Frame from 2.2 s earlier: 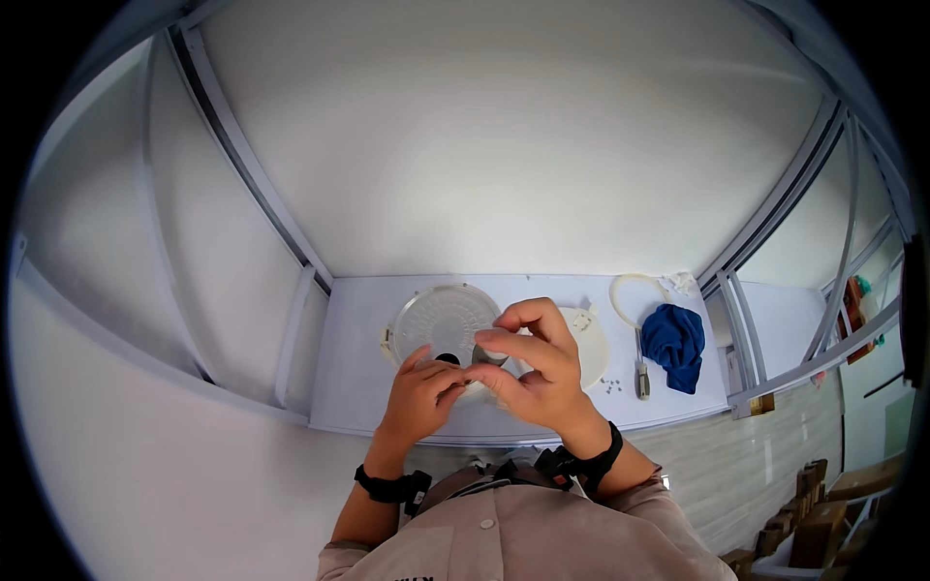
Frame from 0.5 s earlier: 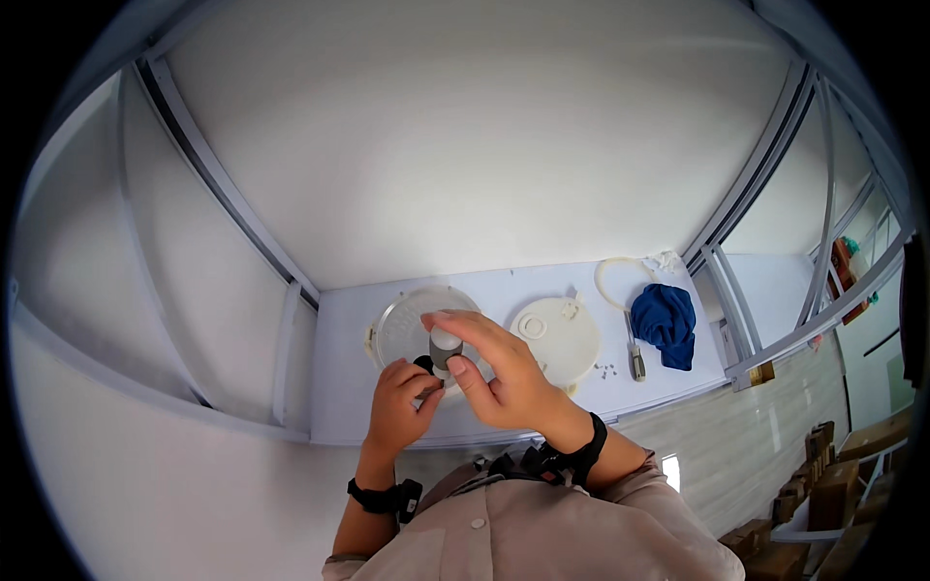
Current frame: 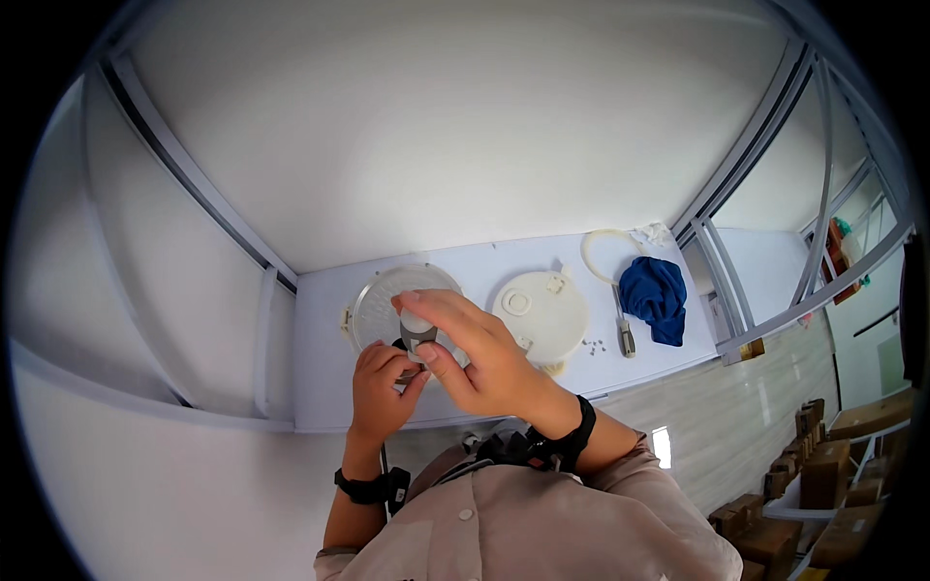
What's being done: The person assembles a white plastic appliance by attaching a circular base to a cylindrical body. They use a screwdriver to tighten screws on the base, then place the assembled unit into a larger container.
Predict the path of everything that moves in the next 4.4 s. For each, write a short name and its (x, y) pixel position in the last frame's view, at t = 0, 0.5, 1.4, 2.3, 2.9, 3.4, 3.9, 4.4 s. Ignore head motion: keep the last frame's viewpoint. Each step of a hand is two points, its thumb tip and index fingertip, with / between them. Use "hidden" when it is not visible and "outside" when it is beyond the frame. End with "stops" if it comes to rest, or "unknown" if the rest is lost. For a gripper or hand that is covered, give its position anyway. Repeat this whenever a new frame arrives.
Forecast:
gray-handled screwdriver: (417, 333) (427, 323) (432, 325) (485, 302) (510, 299) (506, 291) (511, 287) (507, 281)
left hand: (424, 372)/(413, 370) (426, 376)/(420, 367) (429, 369)/(417, 368) (434, 347)/(436, 341) (431, 347)/(435, 328) (462, 341)/(458, 329) stops
right hand: (413, 363)/(399, 308) (434, 345)/(415, 280) (438, 350)/(430, 280) (473, 324)/(506, 262) (499, 318)/(539, 259) (494, 307)/(532, 258) (485, 303)/(538, 264) (481, 299)/(532, 257)

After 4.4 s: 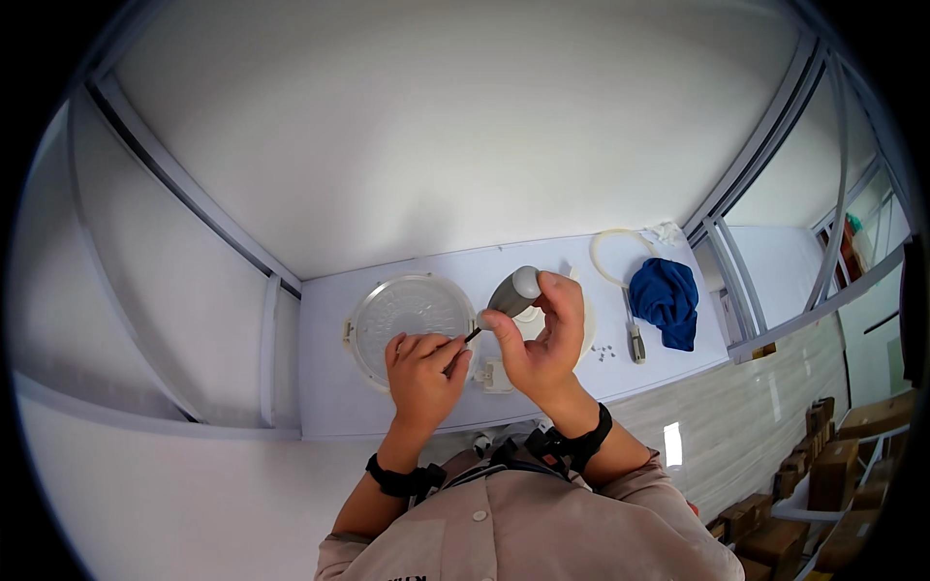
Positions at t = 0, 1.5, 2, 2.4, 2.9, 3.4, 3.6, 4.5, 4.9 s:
gray-handled screwdriver: (509, 298) (471, 310) (478, 306) (477, 319) (478, 310) (464, 300) (469, 302) (465, 293) (482, 295)
left hand: (464, 354)/(463, 342) (471, 360)/(468, 342) (471, 359)/(468, 341) (470, 361)/(465, 341) (471, 347)/(467, 329) (474, 333)/(466, 330) (478, 333)/(463, 329) (479, 333)/(466, 328) (470, 346)/(465, 337)
right hand: (483, 315)/(535, 273) (466, 321)/(460, 281) (473, 308)/(480, 260) (469, 322)/(471, 285) (464, 321)/(469, 263) (462, 315)/(448, 260) (467, 318)/(458, 258) (470, 313)/(450, 261) (482, 306)/(470, 255)

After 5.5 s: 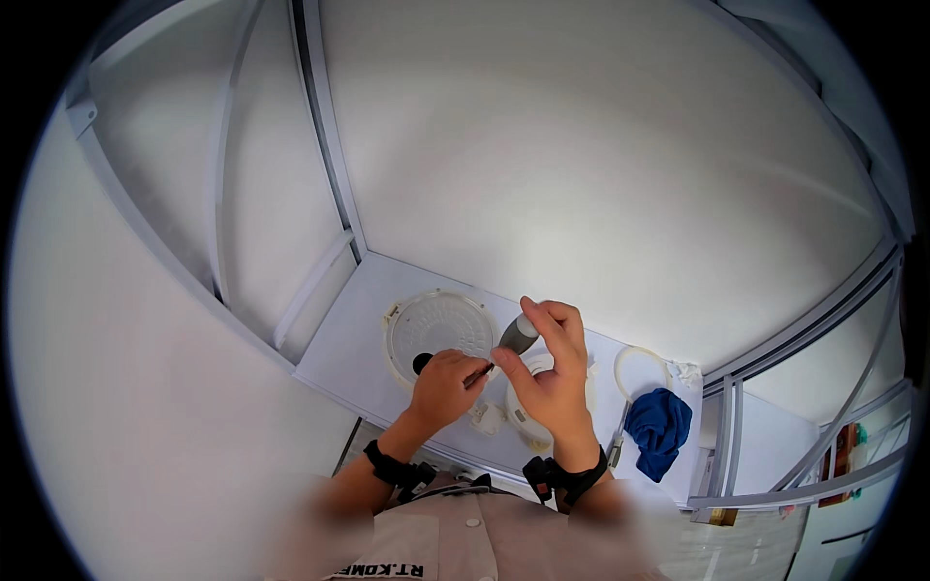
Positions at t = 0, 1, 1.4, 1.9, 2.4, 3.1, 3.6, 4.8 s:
gray-handled screwdriver: (514, 338) (522, 330) (521, 332) (530, 324) (571, 319) (574, 324) (570, 321) (562, 317)
left hand: (484, 378)/(483, 370) (484, 377)/(483, 369) (488, 376)/(483, 369) (489, 377)/(483, 368) (480, 368)/(482, 357) (471, 389)/(476, 364) (441, 405)/(462, 381) (430, 389)/(383, 339)
right hand: (508, 347)/(529, 295) (513, 343)/(537, 287) (505, 349)/(537, 284) (518, 340)/(557, 280) (555, 328)/(610, 285) (561, 333)/(611, 292) (555, 330)/(608, 288) (550, 326)/(607, 288)

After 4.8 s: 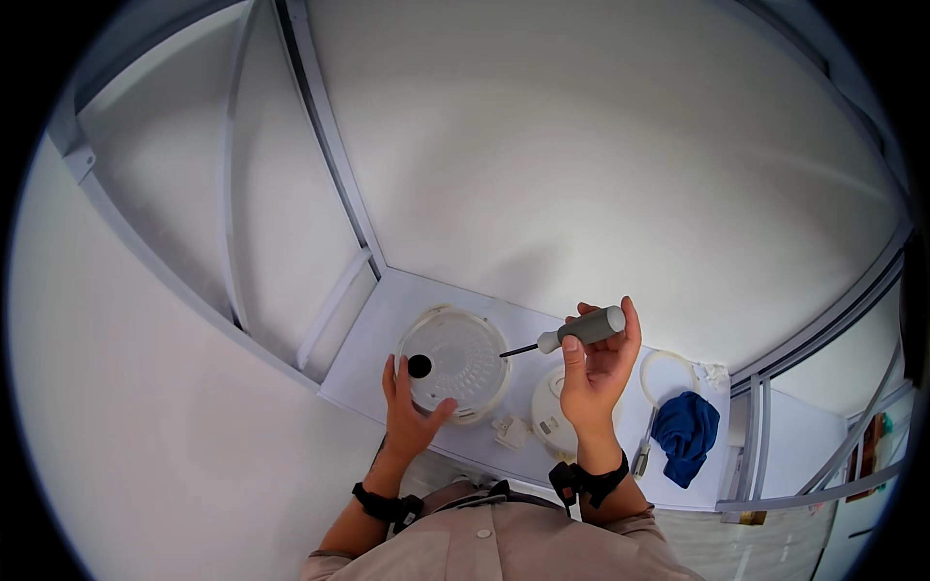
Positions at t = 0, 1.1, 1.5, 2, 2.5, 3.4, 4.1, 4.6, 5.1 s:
gray-handled screwdriver: (578, 330) (565, 355) (562, 358) (560, 357) (543, 359) (546, 352) stops
left hand: (451, 404)/(403, 356) (508, 396)/(506, 384) stops
right hand: (566, 339)/(623, 297) (550, 369)/(593, 313) (547, 370)/(588, 317) (543, 369)/(583, 320) (534, 379)/(545, 324) (543, 359)/(554, 325) (541, 356)/(549, 324) (532, 362)/(539, 327) (531, 358)/(541, 322)

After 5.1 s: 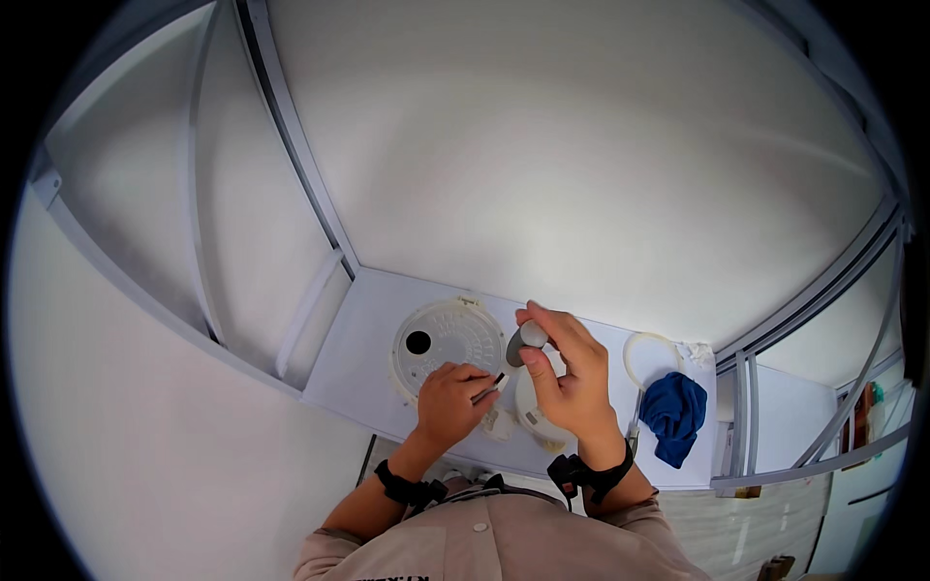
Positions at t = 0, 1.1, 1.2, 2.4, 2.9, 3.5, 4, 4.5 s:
gray-handled screwdriver: (523, 344) (523, 357) (522, 357) (518, 370) (523, 363) (519, 349) (576, 330) (572, 331)
left hand: (495, 393)/(493, 381) (495, 389)/(492, 382) (495, 389)/(491, 382) (491, 389)/(486, 382) (493, 389)/(490, 383) (489, 386)/(486, 381) (476, 384)/(475, 378) (486, 394)/(483, 381)
right hand: (513, 355)/(521, 317) (511, 370)/(522, 326) (513, 370)/(522, 328) (511, 383)/(514, 347) (515, 373)/(521, 332) (510, 368)/(526, 312) (570, 340)/(598, 298) (564, 340)/(592, 301)

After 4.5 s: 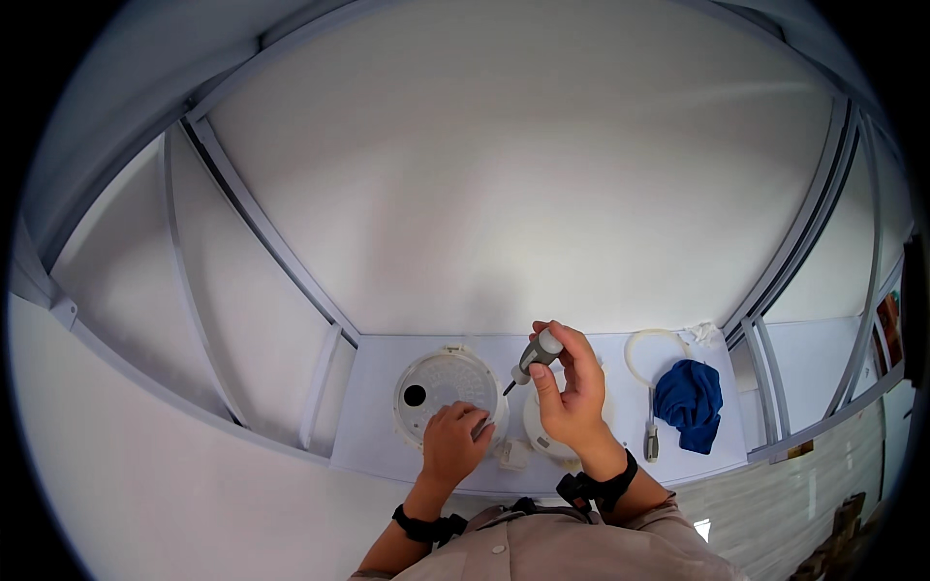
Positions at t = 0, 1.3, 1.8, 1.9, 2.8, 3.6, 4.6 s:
gray-handled screwdriver: (536, 356) (502, 377) (499, 375) (499, 374) (498, 373) (477, 370) (473, 408)
left hand: (490, 429)/(484, 417) (484, 421)/(476, 408) (483, 421)/(479, 409) (484, 421)/(479, 408) (484, 421)/(479, 409) (484, 422)/(479, 411) (467, 434)/(466, 423)
right hand: (533, 365)/(547, 324) (500, 391)/(510, 348) (495, 388)/(506, 346) (495, 388)/(506, 346) (487, 387)/(508, 345) (476, 387)/(467, 335) (474, 426)/(459, 398)

